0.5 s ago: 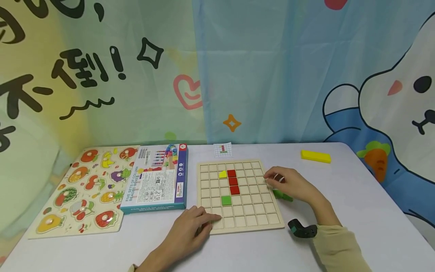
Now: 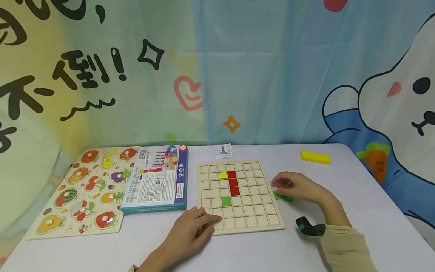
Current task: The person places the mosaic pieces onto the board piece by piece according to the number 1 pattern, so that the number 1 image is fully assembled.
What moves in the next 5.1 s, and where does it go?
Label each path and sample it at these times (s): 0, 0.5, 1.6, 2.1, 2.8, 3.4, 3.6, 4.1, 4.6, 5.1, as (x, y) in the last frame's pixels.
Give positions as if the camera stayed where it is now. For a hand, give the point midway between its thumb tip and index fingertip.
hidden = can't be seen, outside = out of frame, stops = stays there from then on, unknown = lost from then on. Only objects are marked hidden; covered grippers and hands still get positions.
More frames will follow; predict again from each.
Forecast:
green square mosaic tile: (278, 195) (278, 195) (265, 189) (253, 192) (243, 197) (238, 200) stops
right hand: (278, 186) (280, 195) (268, 189) (256, 191) (247, 197) (243, 201) (241, 201) (241, 202) (243, 201) (254, 193)

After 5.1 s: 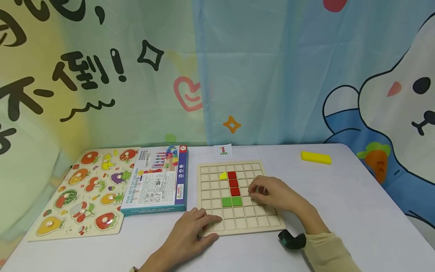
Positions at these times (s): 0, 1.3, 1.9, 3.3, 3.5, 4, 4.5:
green square mosaic tile: hidden (290, 198) (289, 198) (260, 196) (257, 197) (249, 200) (247, 200)
right hand: (254, 193) (288, 195) (291, 198) (263, 194) (260, 195) (252, 199) (250, 199)

